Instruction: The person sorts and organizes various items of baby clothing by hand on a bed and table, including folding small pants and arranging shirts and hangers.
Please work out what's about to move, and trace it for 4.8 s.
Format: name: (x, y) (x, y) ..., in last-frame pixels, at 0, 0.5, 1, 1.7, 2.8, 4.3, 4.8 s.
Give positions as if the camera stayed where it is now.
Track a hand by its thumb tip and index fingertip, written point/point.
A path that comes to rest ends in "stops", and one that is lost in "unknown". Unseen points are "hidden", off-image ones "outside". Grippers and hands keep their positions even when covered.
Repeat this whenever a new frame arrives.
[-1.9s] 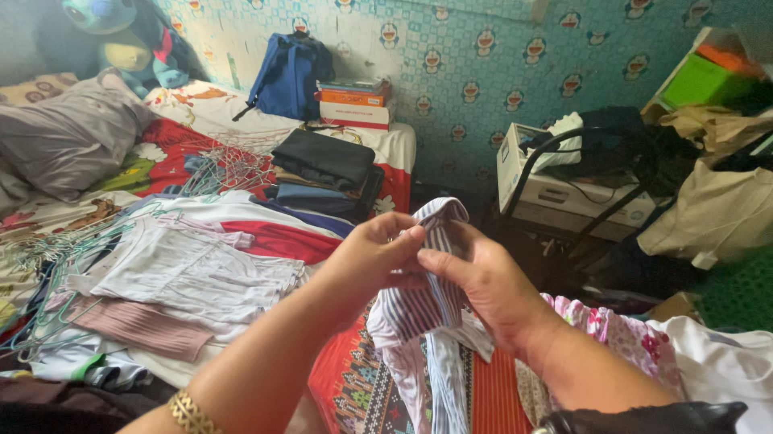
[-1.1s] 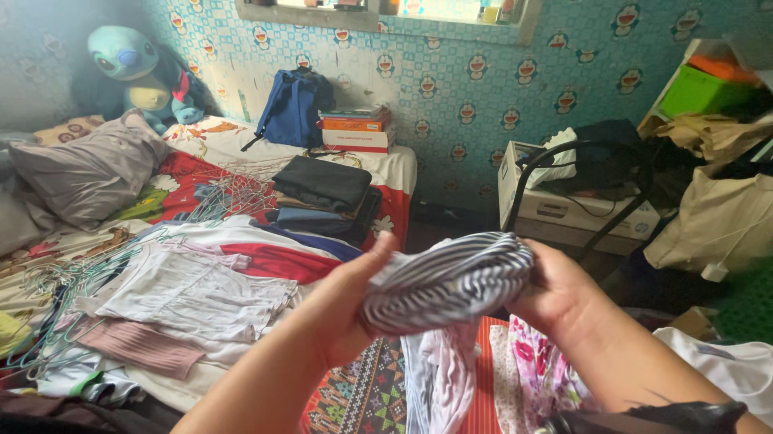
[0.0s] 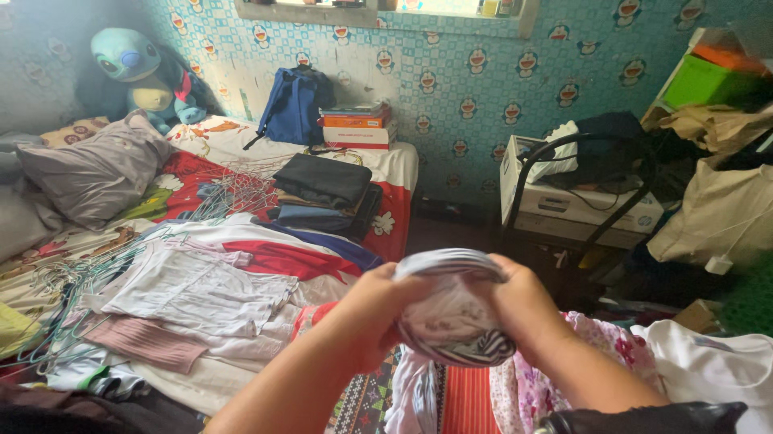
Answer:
white printed baby pants with striped waistband: (449, 313) (432, 342) (409, 339) (427, 343) (404, 329) (442, 273) (369, 304)
left hand: (426, 281)/(432, 279) (424, 322)/(428, 312) (388, 297)/(398, 301) (418, 317)/(412, 318) (376, 289)/(388, 293) (314, 325)/(315, 312) (342, 271)/(366, 270)
right hand: (467, 277)/(460, 274) (445, 321)/(429, 309) (425, 327)/(420, 310) (448, 303)/(435, 301) (417, 322)/(411, 315) (633, 170)/(630, 169) (427, 272)/(418, 310)

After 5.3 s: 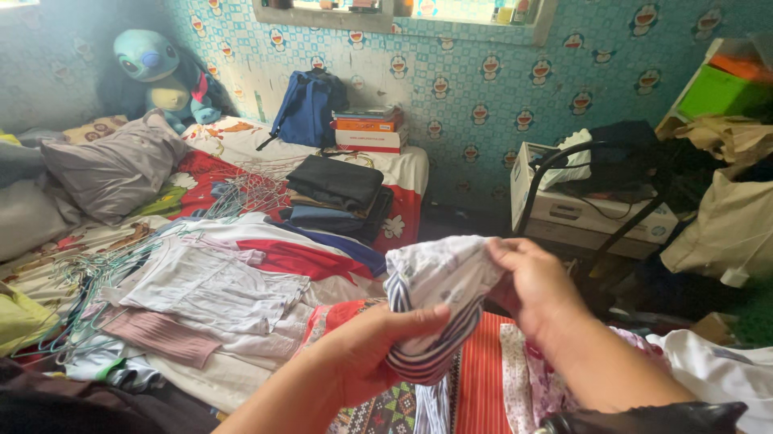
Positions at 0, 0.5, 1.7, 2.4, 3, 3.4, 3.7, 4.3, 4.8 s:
white printed baby pants with striped waistband: (437, 301) (418, 284) (396, 311) (401, 316) (414, 321) (415, 317) (434, 336) (402, 318) (447, 340)
left hand: (437, 298)/(457, 316) (348, 237)/(383, 233) (331, 254)/(362, 259) (392, 271)/(407, 278) (397, 279)/(422, 287) (395, 297)/(398, 279) (415, 296)/(445, 305) (399, 298)/(417, 304) (456, 329)/(480, 338)
right hand: (498, 246)/(492, 248) (493, 253)/(473, 259) (490, 295)/(477, 299) (428, 307)/(434, 303) (442, 305)/(447, 301) (431, 300)/(427, 296) (452, 296)/(448, 305) (438, 295)/(439, 308) (505, 267)/(487, 274)

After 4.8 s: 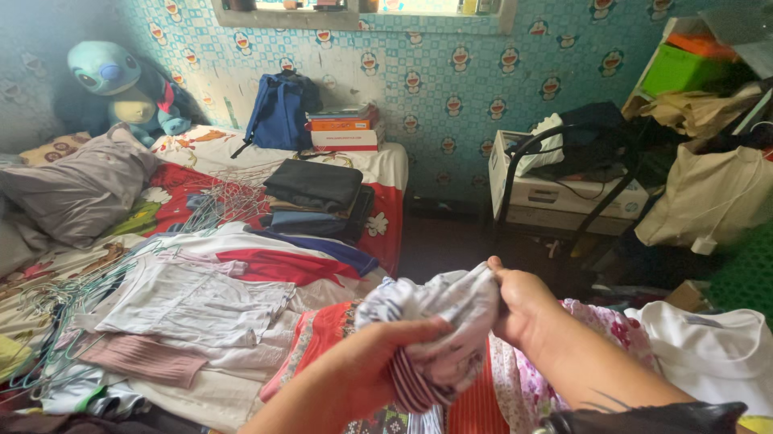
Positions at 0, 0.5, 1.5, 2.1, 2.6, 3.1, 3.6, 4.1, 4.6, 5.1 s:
white printed baby pants with striped waistband: (437, 332) (387, 300) (457, 296) (537, 271) (390, 314) (417, 297) (436, 280) (432, 278) (396, 299) (406, 244)
left hand: (444, 320)/(469, 326) (371, 250)/(414, 258) (402, 363)/(368, 338) (365, 301)/(366, 305) (371, 242)/(379, 239) (369, 246)/(371, 237) (372, 253)/(389, 249) (391, 247)/(397, 251) (342, 207)/(376, 228) (330, 176)/(348, 169)
right hand: (489, 254)/(471, 263) (475, 263)/(455, 280) (510, 215)/(492, 218) (688, 157)/(685, 142) (397, 330)/(383, 276) (456, 253)/(458, 250) (490, 195)/(478, 203) (489, 156)/(476, 173) (456, 258)/(441, 265) (517, 168)/(479, 187)

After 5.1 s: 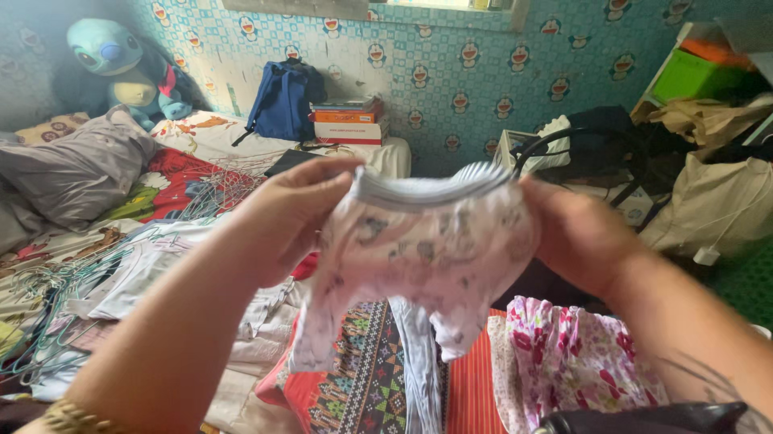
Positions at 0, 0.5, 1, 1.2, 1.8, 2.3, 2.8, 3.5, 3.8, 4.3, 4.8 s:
white printed baby pants with striped waistband: (417, 251) (407, 294) (432, 284) (432, 277) (408, 195) (401, 356) (400, 369) (416, 244) (448, 253) (430, 270) (434, 253)
left hand: (343, 177)/(361, 170) (326, 182)/(339, 178) (348, 205)/(362, 205) (347, 213)/(363, 197) (319, 186)/(329, 171) (376, 399)/(351, 360) (377, 406)/(383, 370) (388, 106)/(377, 107) (354, 114)/(405, 140) (382, 209)/(394, 208) (447, 204)/(438, 155)
right hand: (537, 178)/(495, 196) (487, 263)/(476, 272) (532, 216)/(517, 223) (531, 194)/(512, 184) (519, 216)/(507, 172) (436, 408)/(443, 391) (446, 367)/(445, 369) (490, 176)/(474, 178) (521, 133)/(471, 160) (486, 206)/(478, 217) (483, 216)/(429, 156)

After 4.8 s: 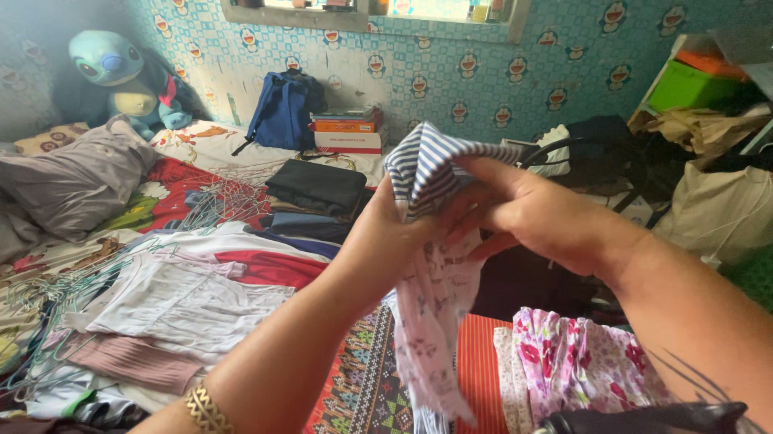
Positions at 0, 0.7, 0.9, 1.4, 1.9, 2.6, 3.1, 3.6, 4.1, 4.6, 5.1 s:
white printed baby pants with striped waistband: (435, 265) (429, 290) (418, 304) (413, 271) (482, 265) (590, 267) (706, 344) (745, 313) (680, 414) (622, 413) (559, 347)
light blue baby leggings: (429, 422) (429, 422) (429, 422) (429, 422) (429, 422) (429, 422) (429, 422) (429, 422) (429, 422) (429, 422) (436, 370)
left hand: (448, 217)/(439, 169) (426, 237)/(448, 256) (418, 270)/(445, 291) (411, 215)/(449, 223) (428, 186)/(406, 182) (531, 210)/(518, 218) (611, 229)/(544, 209) (665, 391)/(681, 347) outside/(617, 429) outside/(564, 407) (426, 362)/(418, 339)
right hand: (483, 229)/(430, 170) (494, 205)/(478, 204) (524, 177)/(501, 187) (490, 210)/(440, 224) (495, 177)/(481, 189) (632, 198)/(598, 211) (735, 247)/(707, 255) outside/(741, 389) outside (579, 430)/(572, 385) (499, 339)/(488, 337)

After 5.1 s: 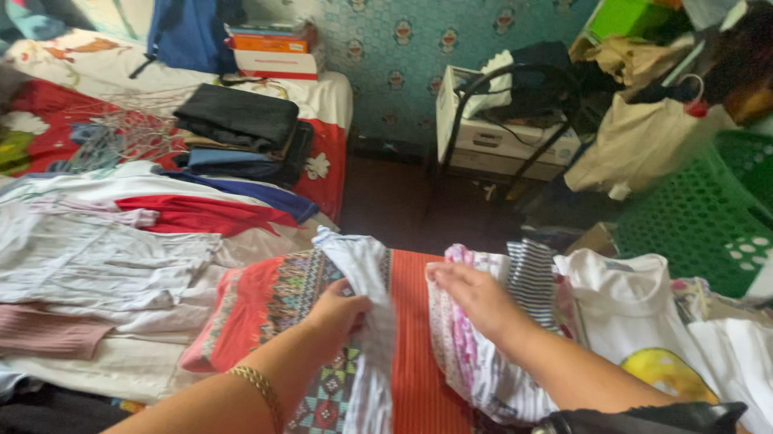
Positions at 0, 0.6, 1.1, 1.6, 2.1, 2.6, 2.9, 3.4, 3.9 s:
light blue baby leggings: (368, 319) (194, 283) (219, 70) (236, 188) (240, 209) (287, 52) (311, 165) (294, 291) (326, 267)
left hand: (371, 303)/(364, 281) (234, 215)/(274, 209) outside (198, 125)/(241, 89) (245, 136)/(300, 83) outside (208, 153)/(218, 119) (351, 209)/(376, 211) (303, 222)/(311, 214)
right hand: (441, 277)/(431, 275) (307, 166)/(258, 191) outside (382, 112)/(376, 96) (321, 146)/(325, 135) outside (434, 150)/(413, 142) (347, 244)/(332, 211) (361, 178)/(340, 182)

